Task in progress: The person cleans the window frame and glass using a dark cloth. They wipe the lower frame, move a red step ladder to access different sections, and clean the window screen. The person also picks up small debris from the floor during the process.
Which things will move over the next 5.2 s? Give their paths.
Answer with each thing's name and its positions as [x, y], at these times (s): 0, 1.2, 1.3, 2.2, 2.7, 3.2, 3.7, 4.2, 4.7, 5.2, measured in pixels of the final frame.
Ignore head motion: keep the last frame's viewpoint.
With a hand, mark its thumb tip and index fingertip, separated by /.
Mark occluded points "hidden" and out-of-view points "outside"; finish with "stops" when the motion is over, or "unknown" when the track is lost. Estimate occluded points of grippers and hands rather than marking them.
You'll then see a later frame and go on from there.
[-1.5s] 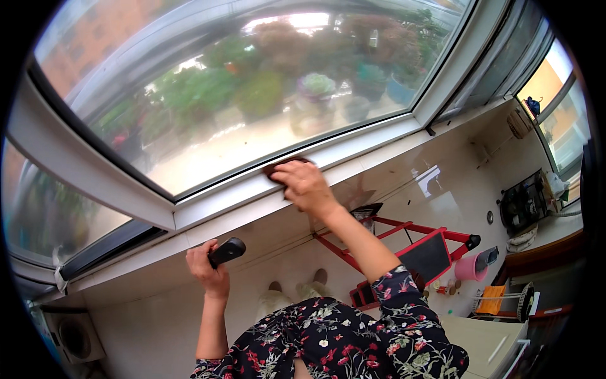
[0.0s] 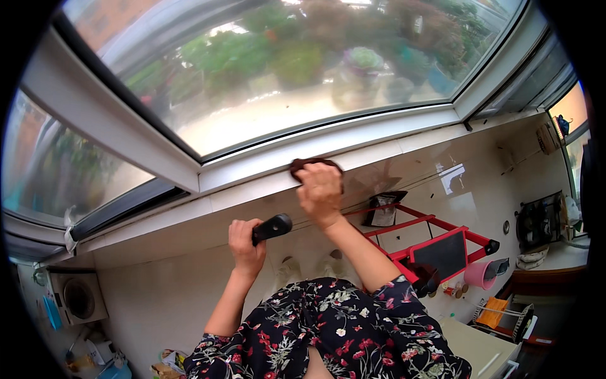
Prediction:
dark brown cloth: [312, 166] [400, 275] [409, 283] [457, 273] [455, 256] [453, 248] [452, 145] [466, 138] [461, 126] [490, 144]
black-handled scraper: [269, 228] [354, 254] [368, 258] [421, 259] [441, 251] [438, 233] [416, 188] [443, 153] [448, 146] [445, 144]
red step ladder: [434, 254] [434, 254] [434, 254] [429, 253] [423, 257] [416, 258] [410, 255] stops
left hand: [262, 232]/[260, 224] [348, 260]/[351, 253] [358, 262]/[362, 255] [416, 267]/[413, 260] [429, 254]/[430, 248] [422, 244]/[424, 238] [398, 200]/[406, 187] [427, 159]/[438, 139] [435, 149]/[446, 130] [434, 147]/[446, 131]
right hand: [304, 184]/[301, 171] [411, 274]/[417, 255] [421, 277]/[428, 258] [472, 258]/[475, 260] [453, 255]/[461, 247] [467, 238]/[463, 232] [452, 153]/[454, 140] [466, 142]/[467, 132] [465, 130]/[462, 120] [494, 136]/[492, 130]

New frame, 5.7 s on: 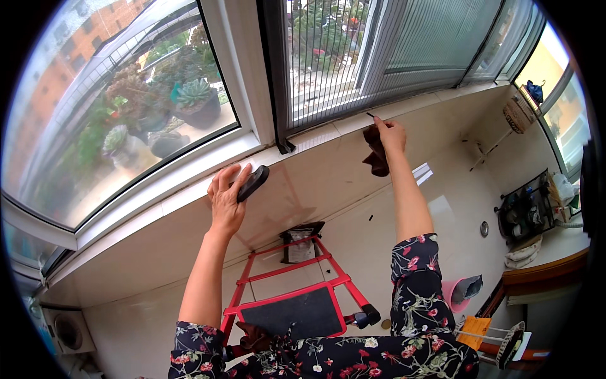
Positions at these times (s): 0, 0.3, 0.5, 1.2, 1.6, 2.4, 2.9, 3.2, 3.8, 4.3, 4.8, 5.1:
dark brown cloth: [375, 152] [382, 175] [398, 212] [429, 338] [428, 357] [460, 308] [453, 306] [431, 288] [370, 256] [346, 239] [339, 239] [337, 248]
black-handled scraper: [252, 184] [247, 178] [243, 170] [447, 303] [441, 325] [438, 300] [421, 286] [389, 275] [334, 264] [323, 272] [316, 279] [304, 294]
thin black strip of debris: [371, 116] [378, 139] [387, 182] [429, 298] [439, 345] [476, 295] hidden hidden hidden hidden hidden hidden
small black scrap: hidden hidden hidden hidden hidden hidden [321, 231] [321, 231] [321, 231] [321, 231] [323, 238] [335, 239]
left hand: [242, 192]/[250, 167] [241, 189]/[247, 165] [235, 185]/[239, 168] [437, 312]/[428, 308] [427, 332]/[426, 330] [439, 306]/[434, 308] [424, 293]/[417, 295] [392, 281]/[386, 285] [338, 270]/[334, 269] [329, 275]/[321, 274] [322, 280]/[319, 280] [311, 296]/[308, 297]
right hand: [376, 117]/[381, 125] [380, 140]/[377, 144] [390, 178]/[387, 180] [440, 310]/[432, 313] [436, 337]/[432, 337] [474, 299]/[471, 300] [463, 291]/[459, 294] [430, 272]/[430, 269] [367, 249]/[363, 246] [328, 240]/[326, 235] [323, 240]/[322, 239] [334, 243]/[333, 241]

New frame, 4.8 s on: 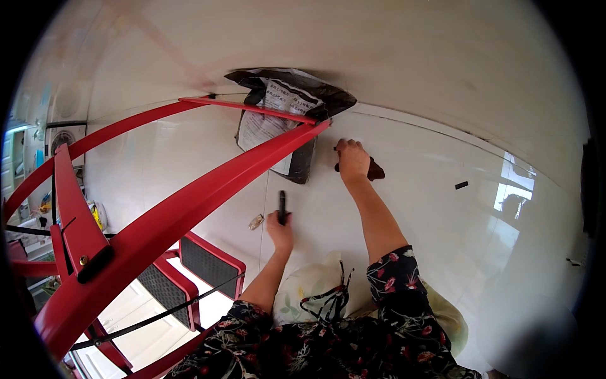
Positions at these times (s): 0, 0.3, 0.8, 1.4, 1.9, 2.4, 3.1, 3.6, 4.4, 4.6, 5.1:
dark brown cloth: [373, 171] [353, 186] [439, 203] [434, 205] [434, 194] [441, 248] outside outside outside outside outside
black-handled scraper: [282, 208] [257, 215] [281, 200] [288, 206] [335, 193] [404, 198] [463, 362] outside outside outside outside
small black scrap: [337, 148] [354, 170] hidden hidden hidden hidden hidden hidden hidden hidden hidden
short black piece of debris: [461, 185] [461, 185] [458, 180] [451, 184] [446, 175] hidden hidden hidden hidden hidden hidden
small clear wrapper scrap: [256, 222] hidden hidden hidden [355, 205] [455, 217] outside outside outside outside outside
left hand: [291, 216]/[285, 214] [264, 223]/[259, 223] [289, 209]/[285, 206] [293, 218]/[288, 214] [341, 208]/[336, 202] [426, 215]/[415, 210] [467, 365]/[457, 364] outside outside outside outside
right hand: [343, 150]/[343, 147] [354, 172]/[357, 168] [456, 183]/[459, 183] [447, 184]/[455, 181] [441, 177]/[445, 174] [450, 217]/[446, 208] [464, 377]/[468, 370] outside outside outside outside

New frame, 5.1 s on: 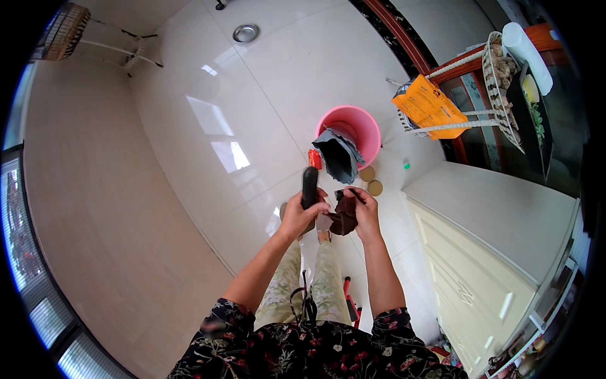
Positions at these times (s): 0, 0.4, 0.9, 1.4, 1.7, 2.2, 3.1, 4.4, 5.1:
dark brown cloth: [344, 216] [341, 225] [339, 218] [343, 229] [342, 224] [328, 188] [319, 167] [146, 335] [154, 372]
black-handled scraper: [310, 191] [313, 196] [305, 197] [306, 199] [309, 202] [290, 198] [255, 205] [135, 340] outside
left hand: [327, 204]/[322, 197] [335, 204]/[333, 199] [328, 200]/[324, 197] [328, 201]/[327, 200] [333, 206]/[331, 203] [311, 199]/[307, 192] [263, 203]/[270, 207] [136, 345]/[141, 337] outside
right hand: [347, 192]/[345, 188] [346, 203]/[343, 195] [338, 213]/[341, 200] [350, 202]/[348, 195] [351, 195]/[350, 192] [340, 170]/[338, 167] [332, 148]/[323, 138] [129, 332]/[127, 323] [153, 367]/[154, 373]

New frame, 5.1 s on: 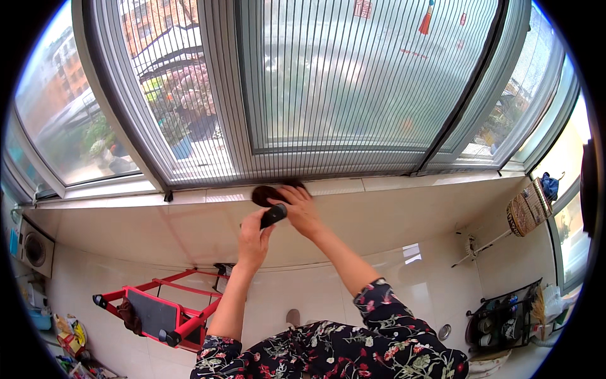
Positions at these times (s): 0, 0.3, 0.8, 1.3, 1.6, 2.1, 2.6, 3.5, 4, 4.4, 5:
dark brown cloth: [273, 194] [345, 187] [376, 168] [486, 61] [533, 47] [542, 71] [557, 76] hidden hidden [547, 49] [500, 12]
black-handled scraper: [273, 216] [309, 202] [364, 121] outside hidden hidden hidden hidden hidden hidden hidden
left hand: [272, 226]/[266, 212] [307, 213]/[305, 195] [371, 139]/[363, 124] [484, 4]/outside unknown
right hand: [286, 208]/[274, 198] [354, 191]/[349, 182] [395, 128]/[390, 118] outside unknown

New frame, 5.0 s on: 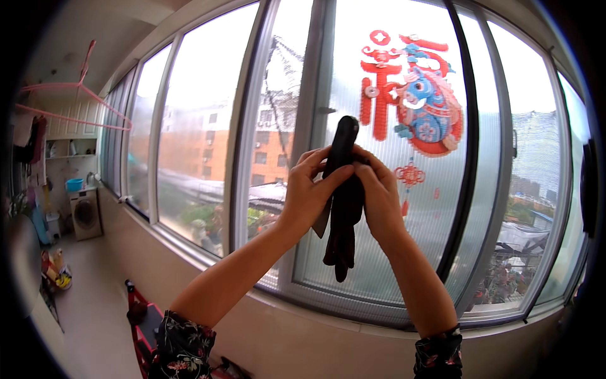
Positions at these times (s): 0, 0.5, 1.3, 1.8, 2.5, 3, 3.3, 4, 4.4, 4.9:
dark brown cloth: [344, 223] [230, 256] [163, 302] [171, 312] [170, 329] [176, 330] [178, 332] [168, 353] outside outside
black-handled scraper: [339, 156] [237, 200] [169, 277] [170, 309] [168, 332] [170, 333] [172, 333] [173, 353] outside outside
red step ladder: [144, 327] [144, 327] [144, 327] [144, 327] [124, 296] [131, 302] [132, 305] [126, 319] [124, 343] [134, 378]
left hand: [352, 169]/[342, 150] [242, 219]/[240, 197] [167, 290]/[165, 274] [150, 298]/[150, 298] [141, 300]/[136, 292] [146, 299]/[143, 297] [148, 300]/[147, 301] [142, 302]/[143, 300] [140, 313]/[145, 309] [151, 338]/[157, 333]
right hand: [361, 162]/[350, 148] [229, 193]/[237, 187] [167, 271]/[169, 269] [171, 301]/[177, 298] [172, 326]/[176, 326] [175, 330]/[183, 334] [178, 331]/[184, 334] [179, 357]/[180, 360] outside unknown

